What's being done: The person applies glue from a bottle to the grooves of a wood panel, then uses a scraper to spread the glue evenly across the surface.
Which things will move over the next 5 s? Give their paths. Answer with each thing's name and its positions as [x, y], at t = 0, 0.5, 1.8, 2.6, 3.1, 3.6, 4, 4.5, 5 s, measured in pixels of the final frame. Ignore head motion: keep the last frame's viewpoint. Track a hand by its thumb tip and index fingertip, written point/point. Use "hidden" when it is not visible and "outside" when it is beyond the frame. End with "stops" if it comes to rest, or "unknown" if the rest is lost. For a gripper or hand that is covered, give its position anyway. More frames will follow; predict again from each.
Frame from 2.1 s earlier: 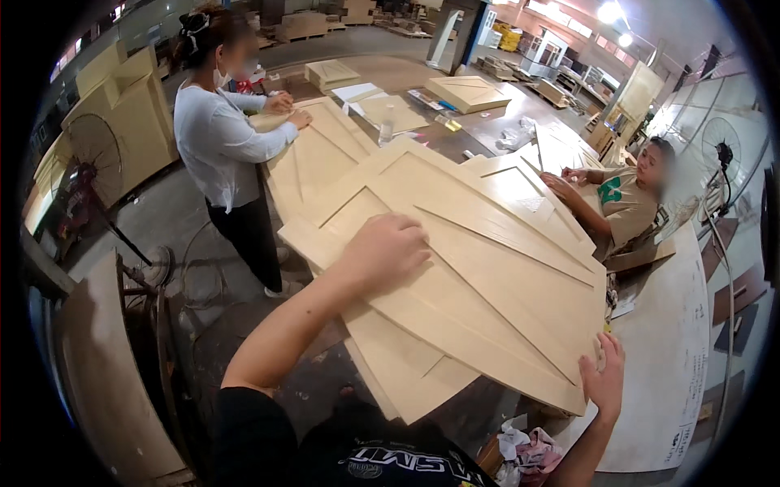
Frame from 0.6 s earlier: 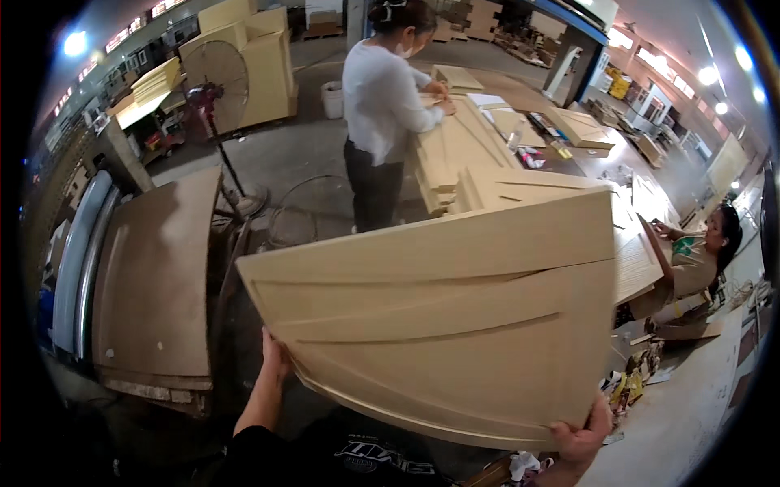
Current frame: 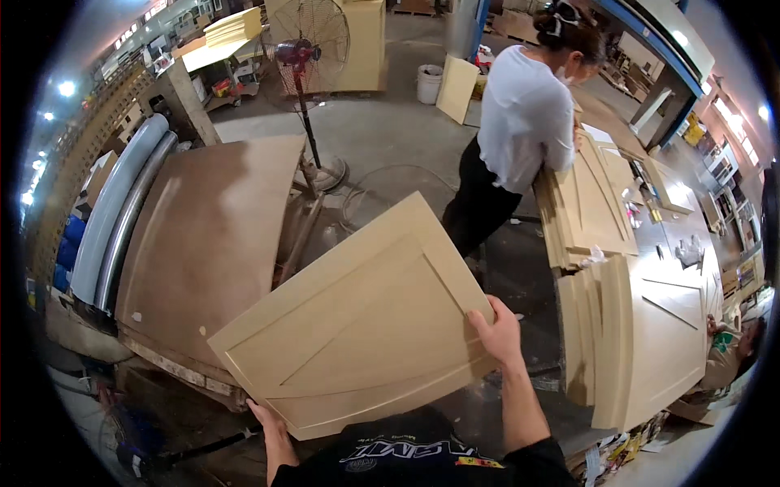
grooved wood panel: [360, 326] [303, 262] [434, 63] [502, 65] [556, 70] [609, 90] [639, 126] [660, 160] [664, 176]
left hand: [247, 394]/[257, 385] [197, 344]/[206, 340] [427, 57]/[419, 59] [492, 57]/[490, 58] [537, 40]/[536, 43] [584, 54]/[583, 58] [631, 104]/[634, 111] [668, 149]/[666, 154] [657, 169]/[663, 173]
right hand: [472, 312]/[480, 296] [405, 226]/[407, 234] [487, 97]/[482, 102] [516, 98]/[516, 104] [555, 111]/[552, 116] [615, 122]/[615, 123] [635, 137]/[636, 143] [647, 159]/[644, 161] [659, 151]/[657, 156]

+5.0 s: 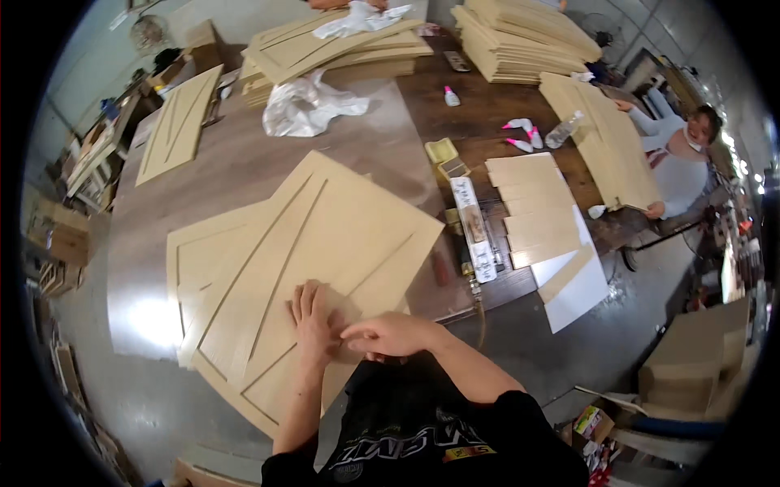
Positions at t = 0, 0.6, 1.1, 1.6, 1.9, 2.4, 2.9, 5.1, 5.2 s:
grooved wood panel: [311, 280] [331, 259] [321, 264] [303, 287] [279, 322] [268, 335] [266, 343] [290, 326] [289, 328]
clear plastic glue bottle: [564, 129] [564, 129] [561, 132] [563, 144] [404, 261] [273, 388] [255, 405] [432, 207] [430, 206]
left hand: [333, 312]/[318, 288] [334, 310]/[315, 288] [333, 315]/[309, 293] [340, 308]/[322, 288] [330, 325]/[308, 308] [274, 414]/[252, 408] [275, 419]/[255, 410] stops
right hand: [354, 342]/[350, 335] [551, 157]/[559, 156] [557, 132]/[567, 133] [568, 133]/[562, 123] [425, 264]/[410, 218] [306, 379]/[282, 354] [290, 391]/[273, 369] [426, 205]/[428, 198] [426, 203]/[428, 196]

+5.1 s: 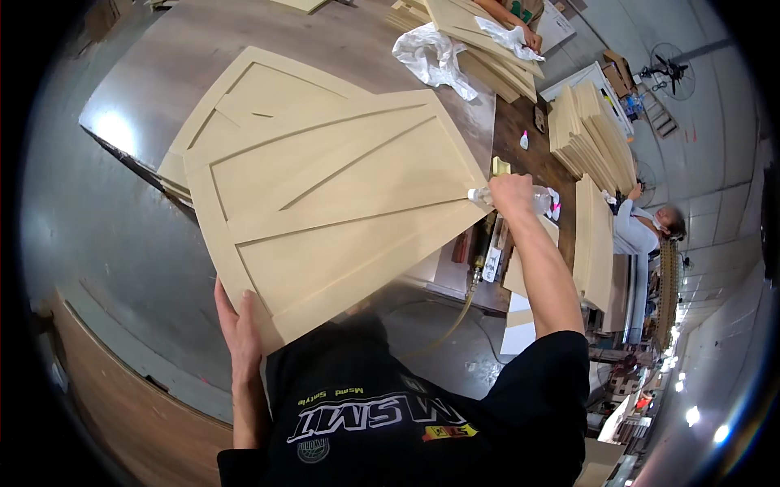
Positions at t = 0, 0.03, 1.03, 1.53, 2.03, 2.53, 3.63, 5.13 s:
grooved wood panel: [335, 207] [334, 208] [322, 208] [322, 206] [326, 209] [332, 206] [326, 205] [334, 191]
clear plastic glue bottle: [512, 197] [511, 196] [435, 219] [283, 254] [328, 243] [346, 203] [343, 183] [438, 148]
right hand: [494, 194]/[498, 191] [495, 194]/[499, 190] [443, 230]/[436, 209] [294, 266]/[297, 244] [335, 263]/[340, 240] [352, 212]/[354, 196] [339, 192]/[326, 182] [435, 153]/[446, 153]

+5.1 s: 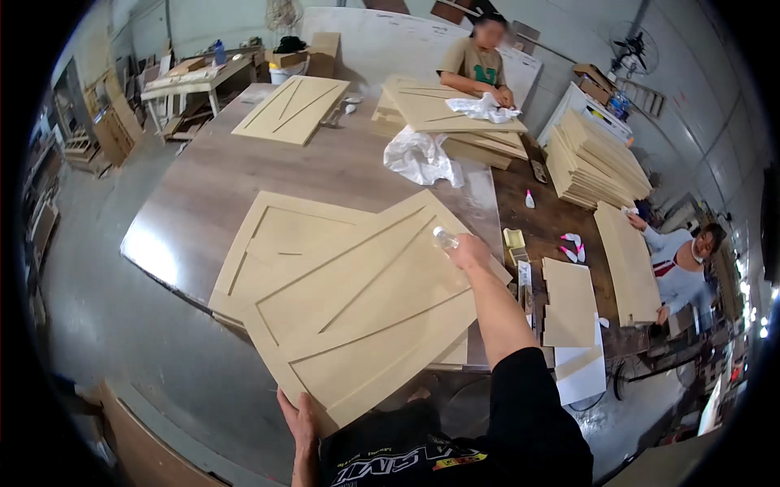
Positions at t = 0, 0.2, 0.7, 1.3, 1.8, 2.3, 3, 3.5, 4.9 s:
grooved wood panel: [366, 304] [372, 302] [373, 300] [374, 305] [367, 312] [363, 313] [372, 309] [375, 301] [394, 290]
clear plastic glue bottle: [450, 242] [453, 244] [446, 248] [400, 283] [374, 313] [373, 308] [434, 261] [461, 260] [554, 233]
left hand: [302, 394]/[285, 379] [302, 393]/[285, 378] [300, 396]/[284, 382] [296, 392]/[281, 379] [304, 392]/[287, 378] [307, 391]/[289, 376] [305, 389]/[288, 376] [301, 392]/[282, 379] [372, 391]/[345, 371]
right hand: [448, 248]/[458, 244] [450, 246]/[460, 244] [444, 251]/[452, 250] [408, 289]/[412, 288] [382, 317]/[381, 307] [370, 308]/[383, 307] [437, 266]/[443, 257] [453, 257]/[462, 248] [512, 265]/[517, 254]

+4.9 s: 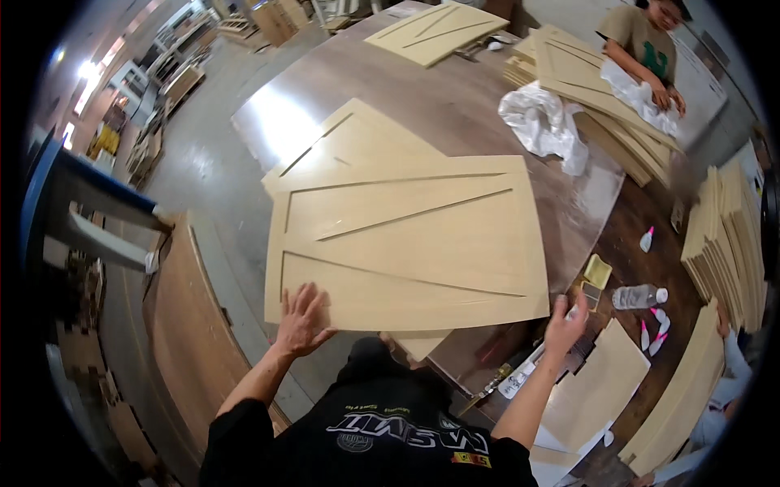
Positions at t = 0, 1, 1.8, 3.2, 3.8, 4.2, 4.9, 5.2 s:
grooved wood panel: [408, 243] [382, 245] [393, 252] [421, 253] [410, 256] [388, 248] [380, 255] [381, 251]
blue-handled scraper: hidden hidden hidden hidden hidden hidden [475, 355] [436, 396]
left hand: [329, 318]/[319, 287] [293, 307]/[297, 290] [386, 320]/[380, 288] [328, 258]/[334, 242] [317, 259]/[320, 238] [293, 251]/[294, 231] [295, 248]/[297, 233] [292, 244]/[293, 231]
right hand: [565, 299]/[581, 290] [570, 284]/[569, 271] [472, 311]/[482, 294] [502, 380]/[513, 373] [481, 323]/[493, 302] [490, 321]/[512, 312] [456, 364]/[470, 363] [424, 389]/[430, 384]

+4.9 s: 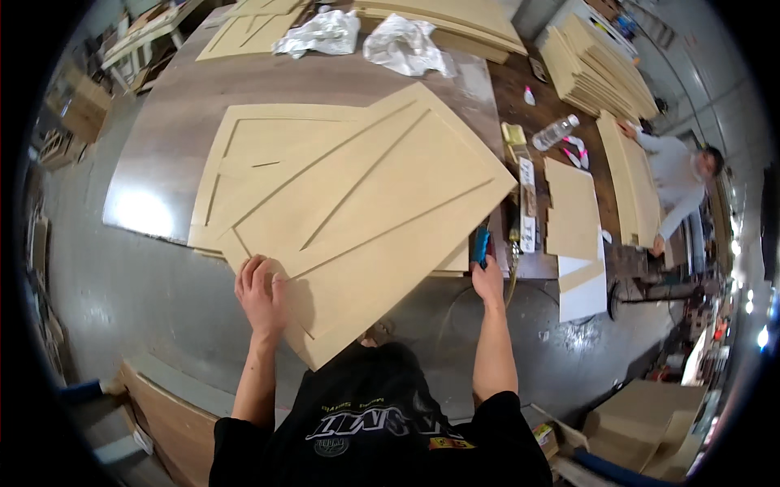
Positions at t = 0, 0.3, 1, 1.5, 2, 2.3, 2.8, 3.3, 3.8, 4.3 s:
grooved wood panel: [363, 217] [359, 215] [342, 231] [344, 228] [354, 222] [347, 226] [349, 229] [350, 223] [346, 222] [361, 214]
blue-handled scraper: [481, 246] [489, 294] [321, 314] [336, 290] [341, 272] [332, 277] [342, 275] [350, 270] [392, 233] [411, 216]
left hand: [278, 276]/[268, 261] [271, 276]/[262, 262] [249, 210]/[233, 190] [252, 213]/[236, 191] [252, 214]/[235, 191] [322, 264]/[323, 235] [319, 269]/[325, 246] [320, 264]/[323, 239] [317, 269]/[321, 246] [337, 256]/[334, 231]
right hand: [475, 263]/[481, 256] [476, 297]/[475, 291] [330, 326]/[325, 305] [338, 299]/[343, 282] [341, 278]/[348, 265] [334, 284]/[342, 266] [339, 283]/[346, 268] [350, 279]/[359, 265] [391, 237]/[404, 227] [409, 224]/[419, 214]

